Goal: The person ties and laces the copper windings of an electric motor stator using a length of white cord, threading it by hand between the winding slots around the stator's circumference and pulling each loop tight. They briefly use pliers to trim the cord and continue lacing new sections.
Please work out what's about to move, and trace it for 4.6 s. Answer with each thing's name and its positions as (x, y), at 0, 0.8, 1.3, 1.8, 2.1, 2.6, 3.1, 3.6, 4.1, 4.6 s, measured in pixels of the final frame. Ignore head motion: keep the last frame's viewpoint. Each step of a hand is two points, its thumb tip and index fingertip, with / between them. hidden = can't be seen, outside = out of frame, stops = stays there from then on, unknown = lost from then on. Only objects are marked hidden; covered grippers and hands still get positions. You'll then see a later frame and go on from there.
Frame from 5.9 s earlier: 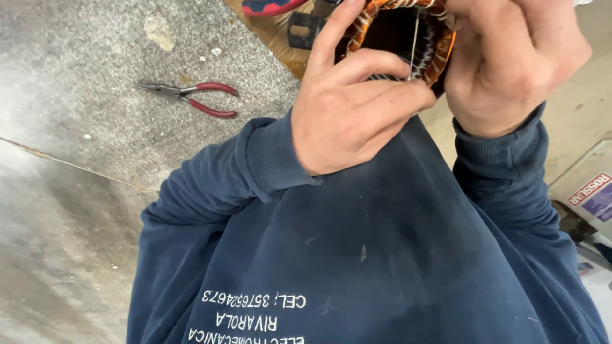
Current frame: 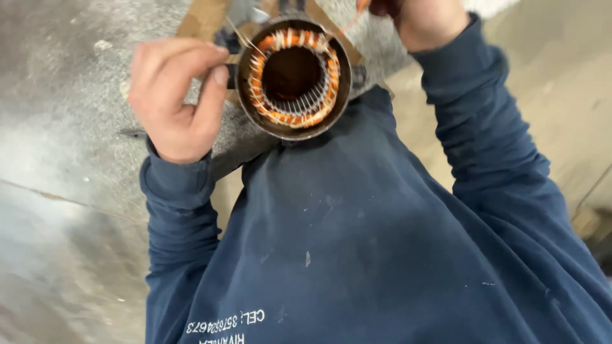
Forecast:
motor stator with copper windings: (294, 76) (294, 76) (294, 76) (294, 76) (294, 76) (294, 76) (294, 76) (278, 83) (276, 97) (290, 87)
red and blue handled cutting pliers: hidden (175, 8) (164, 22) (152, 103) (150, 140) outside outside outside stops
length of white cord: (244, 40) (213, 58) (189, 37) (178, 61) (182, 73) (179, 75) (178, 93) (177, 90) (179, 93) (172, 101)
left hand: (218, 63)/(217, 54) (192, 43)/(189, 42) (182, 53)/(186, 54) (172, 66)/(162, 62) (174, 78)/(160, 76) (168, 85)/(166, 77) (175, 98)/(173, 88) (175, 97)/(167, 93) (172, 101)/(161, 93) (182, 101)/(155, 64)

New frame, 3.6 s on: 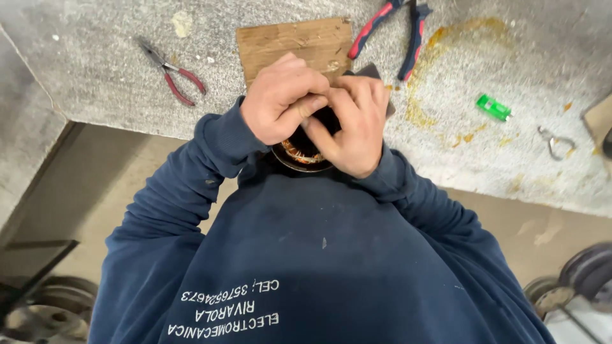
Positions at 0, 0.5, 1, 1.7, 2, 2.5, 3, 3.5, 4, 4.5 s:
motor stator with copper windings: (308, 129) (300, 137) (312, 137) (313, 130) (314, 132) (308, 133) (305, 135) (302, 131) (293, 132) (293, 139)
length of white cord: (325, 97) (328, 101) (318, 102) (321, 101) (318, 103) (314, 97) (317, 101) (312, 100) (306, 92) (307, 104)
left hand: (323, 101)/(321, 95) (322, 103)/(323, 93) (304, 102)/(320, 69) (305, 96)/(305, 83) (305, 94)/(307, 79) (301, 96)/(304, 83) (304, 114)/(309, 98) (306, 113)/(306, 102) (304, 103)/(292, 109) (310, 116)/(296, 119)
right hand: (307, 118)/(321, 95) (306, 134)/(319, 125) (318, 133)/(328, 134) (319, 125)/(326, 127) (311, 126)/(318, 125) (312, 124)/(316, 123) (312, 121)/(307, 105) (313, 116)/(309, 89) (297, 115)/(307, 118) (297, 124)/(313, 125)

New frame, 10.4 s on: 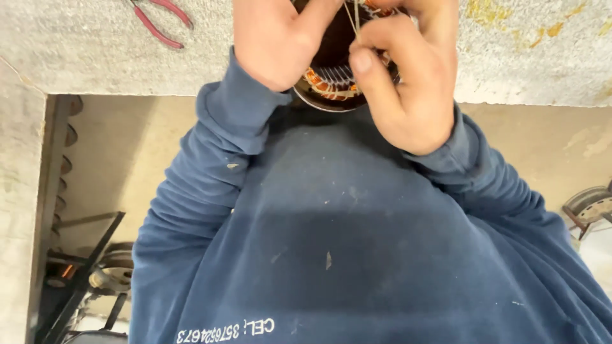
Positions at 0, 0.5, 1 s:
length of white cord: (354, 21) (371, 46) (373, 49)
right hand: (367, 52)/(363, 46) (362, 69)/(369, 62) (365, 77)/(371, 77)

